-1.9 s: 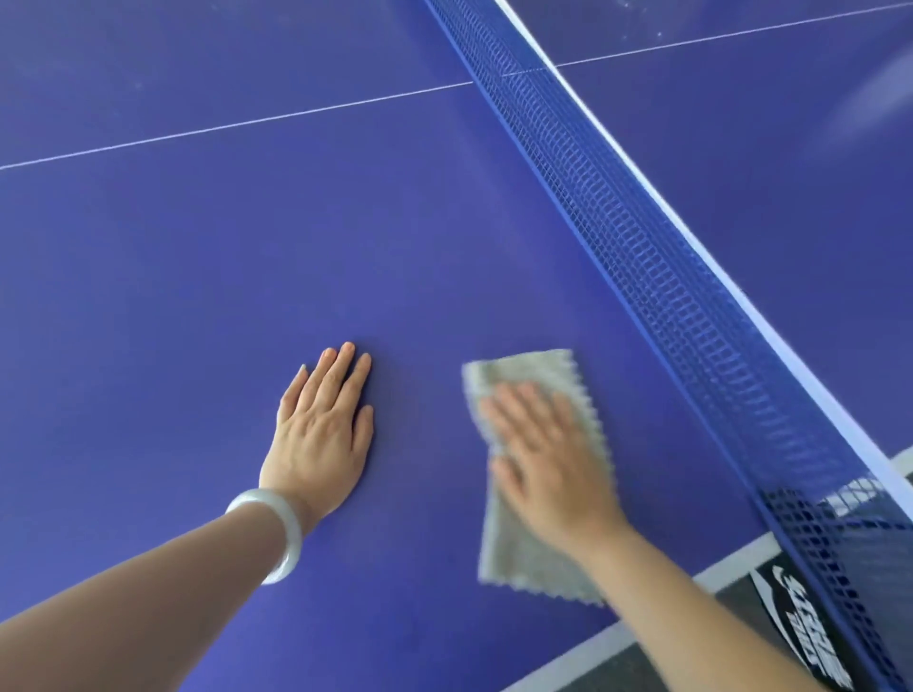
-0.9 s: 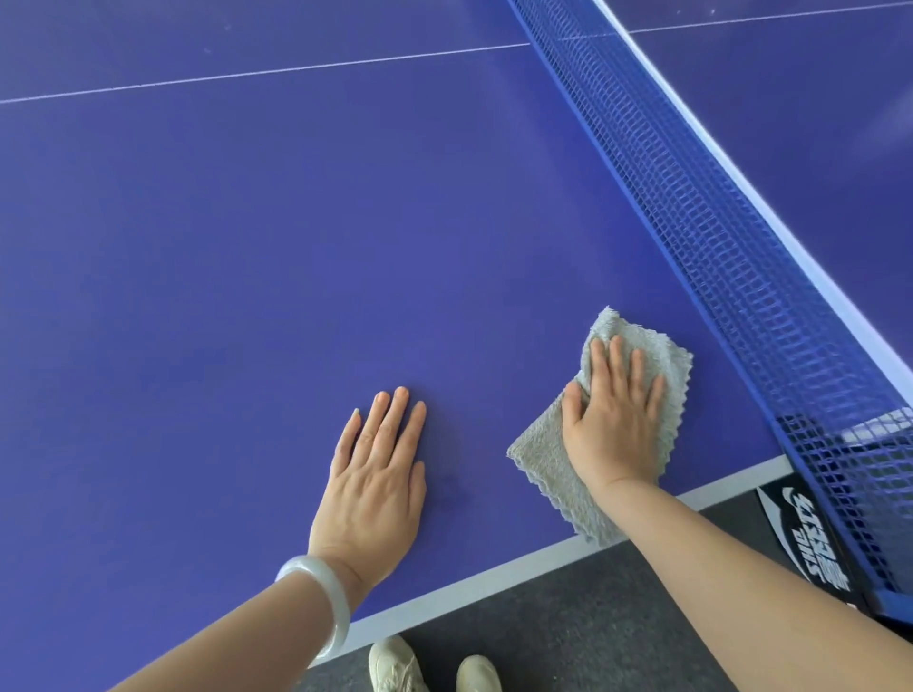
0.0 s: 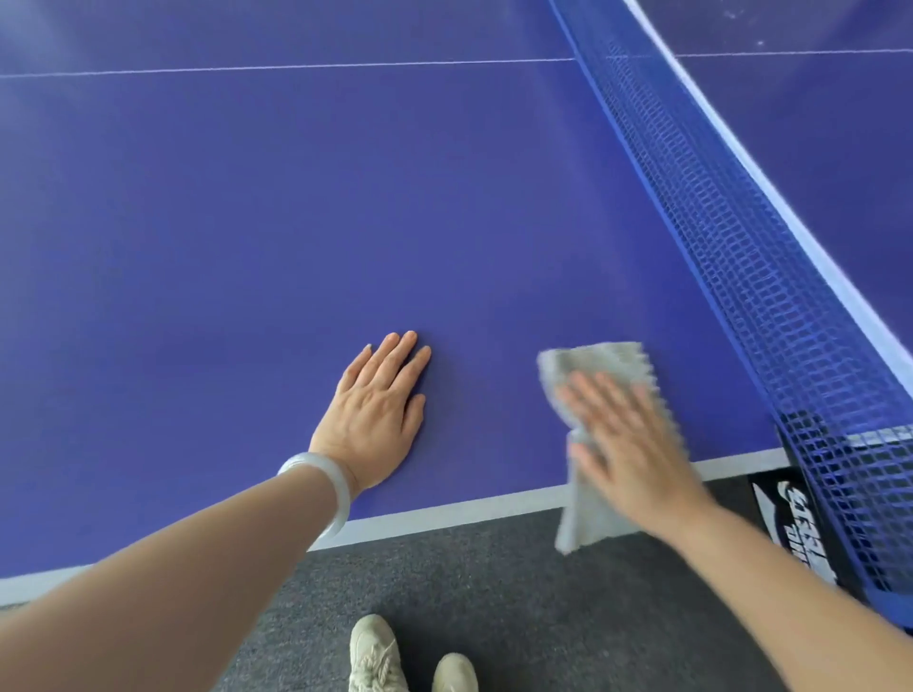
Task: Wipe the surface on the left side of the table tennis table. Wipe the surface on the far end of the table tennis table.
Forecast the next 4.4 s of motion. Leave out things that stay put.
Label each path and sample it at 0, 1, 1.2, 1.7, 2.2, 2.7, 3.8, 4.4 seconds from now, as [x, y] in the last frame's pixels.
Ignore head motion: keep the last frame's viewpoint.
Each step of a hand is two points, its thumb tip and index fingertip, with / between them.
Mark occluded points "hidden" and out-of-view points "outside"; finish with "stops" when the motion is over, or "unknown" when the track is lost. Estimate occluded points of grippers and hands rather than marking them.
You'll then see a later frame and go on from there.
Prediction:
gray cleaning cloth: [611, 439] [427, 459] [306, 486] [393, 482] [51, 528] outside outside hidden
left hand: [419, 390]/[422, 346] [474, 434]/[452, 376] [348, 452]/[331, 396] [450, 465]/[431, 408] [104, 499]/[82, 441] outside outside unknown
right hand: [577, 436]/[569, 384] [496, 406]/[515, 361] [474, 423]/[482, 372] [467, 425]/[481, 378] [394, 433]/[394, 396] [126, 425]/[156, 373] outside unknown

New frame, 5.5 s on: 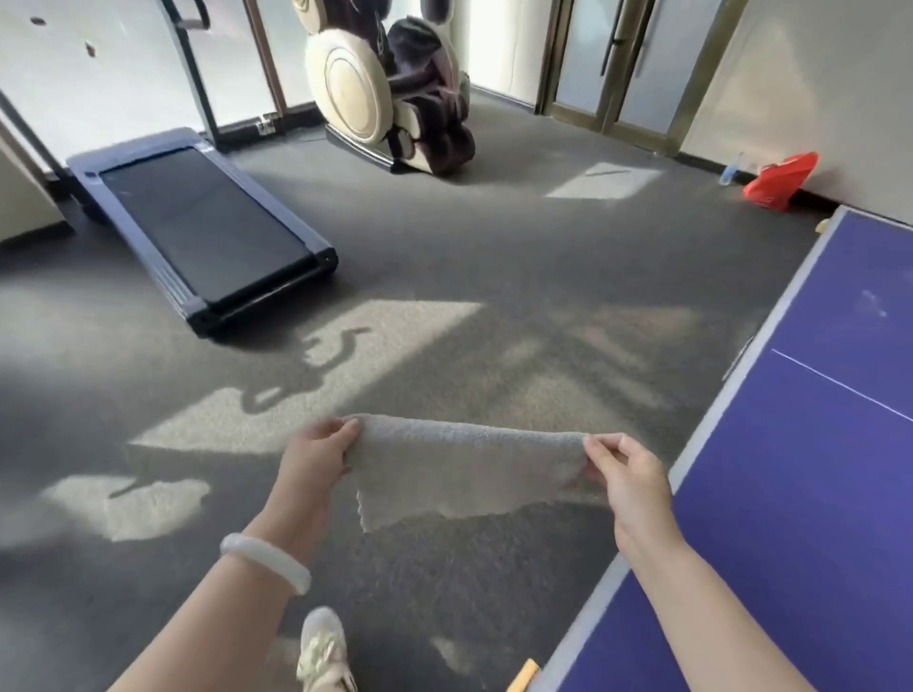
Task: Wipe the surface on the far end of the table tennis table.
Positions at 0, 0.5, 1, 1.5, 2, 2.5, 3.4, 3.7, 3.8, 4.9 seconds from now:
gray cleaning cloth: [468, 465] [496, 322] [600, 282] [705, 261] [786, 252] [820, 290] [862, 331] [846, 346] [850, 341] [831, 336]
left hand: [356, 431]/[362, 439] [433, 294]/[433, 288] [552, 257]/[566, 244] [666, 228]/[680, 229] [791, 216]/[796, 217] [865, 271]/[869, 265] [887, 281]/[875, 294] [877, 290]/[866, 301] [884, 290]/[877, 299] [888, 282]/[876, 297]
right hand: [583, 444]/[578, 452] [572, 354]/[574, 351] [656, 324]/[656, 305] [756, 303]/[761, 286] [800, 298]/[805, 292] [821, 333]/[819, 332] [859, 322]/[903, 354] [890, 340]/[856, 375] [889, 334]/[864, 370] [849, 329]/[875, 358]

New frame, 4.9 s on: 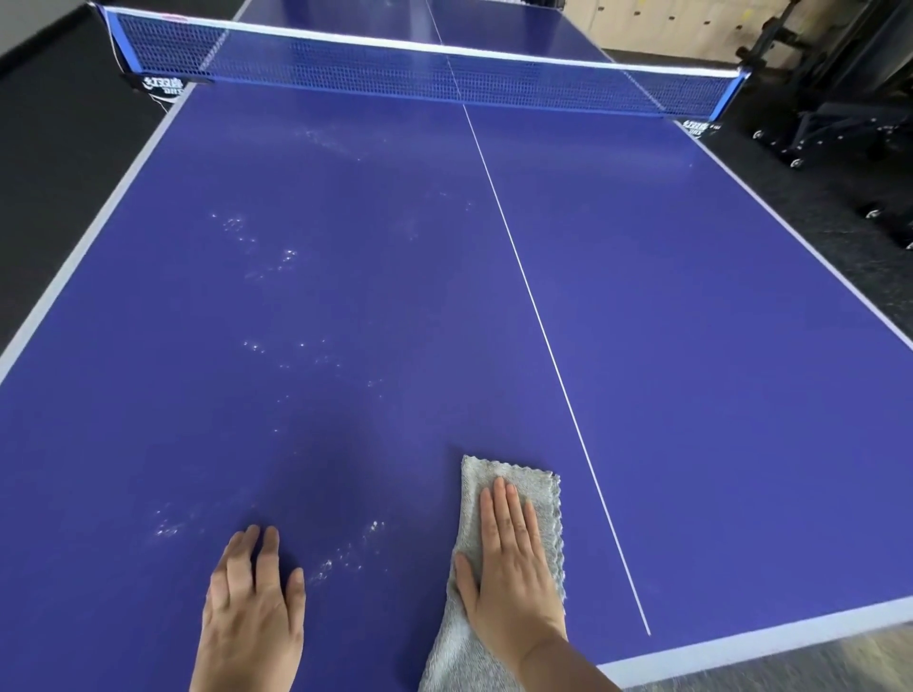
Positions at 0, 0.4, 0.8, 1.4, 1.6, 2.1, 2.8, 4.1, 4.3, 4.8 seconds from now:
gray cleaning cloth: [502, 574] [503, 577] [503, 585] [500, 588] [502, 588] [503, 588] [504, 589] [515, 572] [568, 534] [494, 542]
left hand: [301, 557]/[267, 554] [303, 559]/[268, 551] [305, 565]/[267, 552] [297, 577]/[262, 550] [299, 565]/[263, 550] [305, 558]/[265, 555] [305, 556]/[266, 554] [305, 575]/[265, 550] [301, 574]/[263, 547] [267, 576]/[265, 534]
right hand: [462, 557]/[493, 502] [461, 552]/[491, 499] [461, 554]/[490, 497] [459, 548]/[488, 488] [459, 548]/[489, 488] [461, 549]/[490, 488] [462, 547]/[490, 487] [472, 542]/[470, 481] [537, 495]/[559, 450] [483, 499]/[486, 458]

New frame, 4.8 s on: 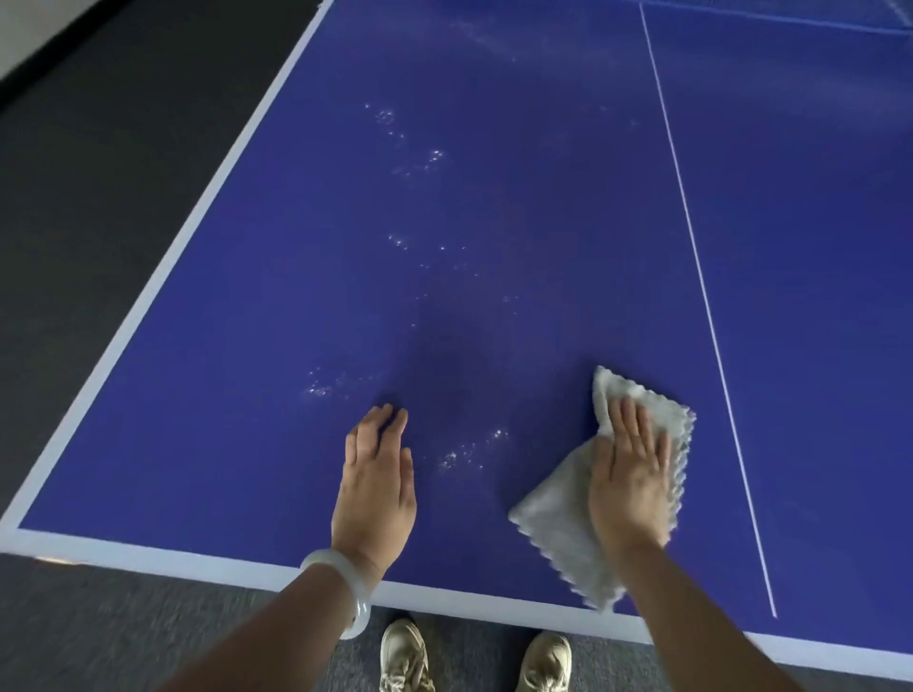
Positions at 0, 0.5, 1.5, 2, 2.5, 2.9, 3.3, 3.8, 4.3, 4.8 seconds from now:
gray cleaning cloth: [611, 482] [496, 451] [393, 459] [256, 437] [261, 455] [395, 506] [276, 438] [318, 449] [286, 362] [275, 386]
left hand: [401, 451]/[401, 415] [315, 421]/[296, 381] [432, 417]/[420, 368] [286, 386]/[261, 346] [299, 416]/[293, 369] [445, 475]/[430, 417] [294, 386]/[260, 354] [166, 416]/[156, 381] [120, 414]/[122, 375] [86, 422]/[72, 385]
right hand: [616, 437]/[623, 398] [456, 404]/[488, 358] [475, 371]/[495, 334] [455, 379]/[473, 342] [452, 382]/[472, 346] [452, 383]/[470, 345] [448, 387]/[472, 349] [450, 384]/[468, 348] [221, 338]/[237, 292] [212, 355]/[237, 310]

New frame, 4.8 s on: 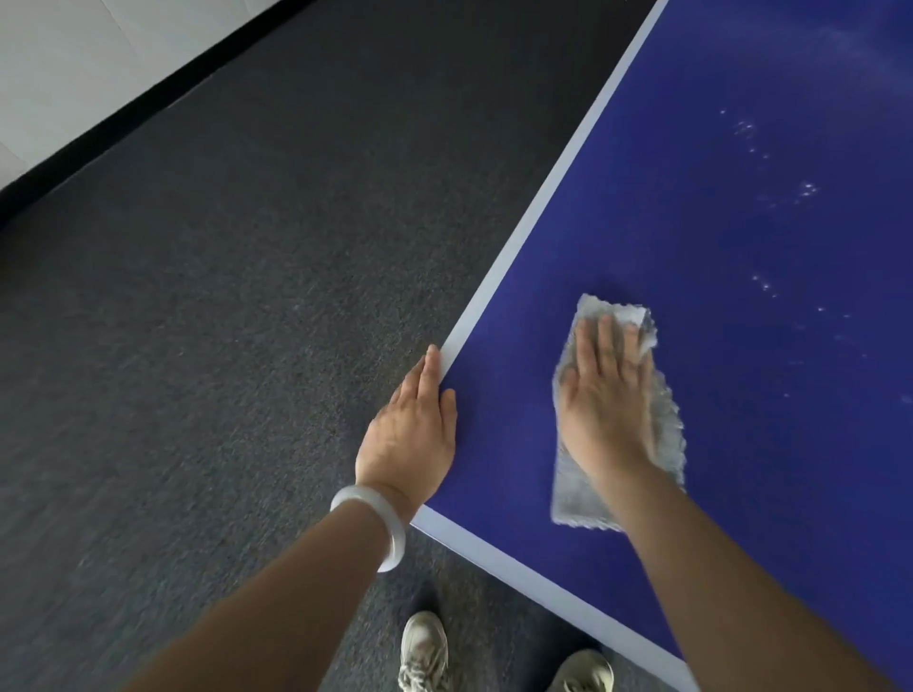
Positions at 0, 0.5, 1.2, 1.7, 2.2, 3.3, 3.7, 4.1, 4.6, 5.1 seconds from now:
gray cleaning cloth: [616, 414] [511, 490] [469, 464] [462, 492] [669, 447] [777, 474] [850, 540] outside outside outside
left hand: [447, 392]/[430, 346] [439, 385]/[435, 343] [478, 401]/[465, 349] [480, 461]/[445, 410] [692, 386]/[693, 326] [674, 370]/[664, 338] [677, 369]/[667, 331] [687, 383]/[697, 342] [845, 396]/[830, 360] [839, 396]/[826, 362]
right hand: [577, 363]/[592, 317] [584, 413]/[590, 363] [632, 417]/[647, 374] [635, 412]/[652, 369] [743, 422]/[780, 381] [715, 419]/[712, 371] [812, 459]/[829, 411] outside outside outside

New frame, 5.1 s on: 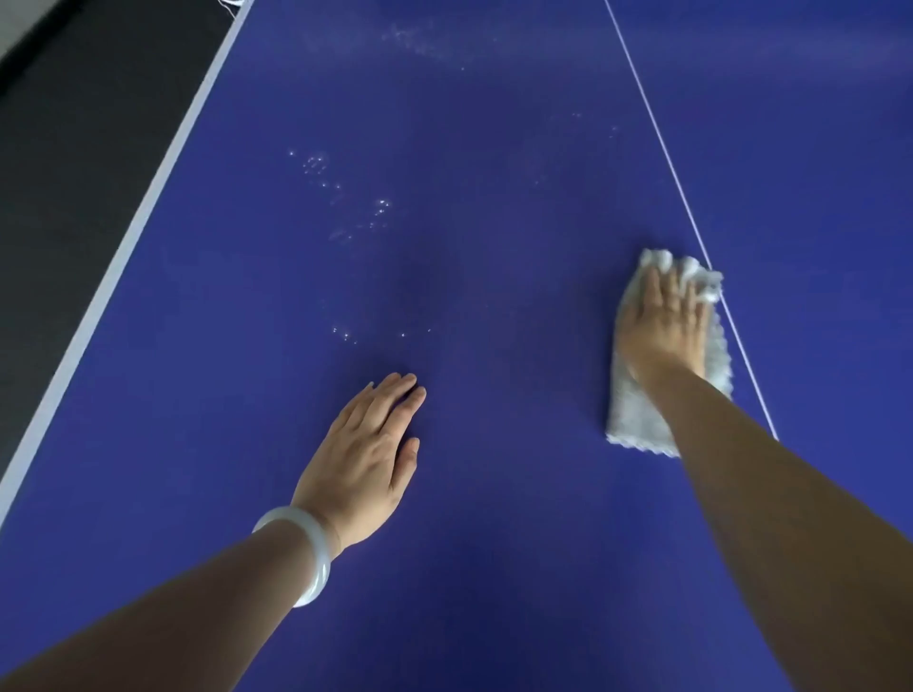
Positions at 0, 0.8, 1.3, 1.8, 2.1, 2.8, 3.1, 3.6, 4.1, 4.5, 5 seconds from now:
gray cleaning cloth: [668, 354] [525, 296] [484, 353] [465, 352] [382, 415] [420, 378] [410, 448] [426, 459] [381, 488] [346, 509] [272, 568]
left hand: [412, 435]/[415, 391] [412, 434]/[415, 391] [403, 435]/[411, 399] [219, 424]/[208, 386] [211, 426]/[212, 386] [221, 426]/[217, 390] [216, 427]/[215, 392] [216, 424]/[215, 386] [216, 424]/[212, 387] [205, 424]/[208, 386] [183, 433]/[203, 385]
right hand: [641, 297]/[660, 259] [487, 257]/[485, 219] [446, 304]/[454, 256] [419, 307]/[415, 271] [316, 389]/[304, 349] [366, 332]/[372, 288] [339, 427]/[322, 382] [364, 452]/[333, 413] [307, 492]/[284, 444] [254, 502]/[245, 442] [197, 514]/[231, 438]

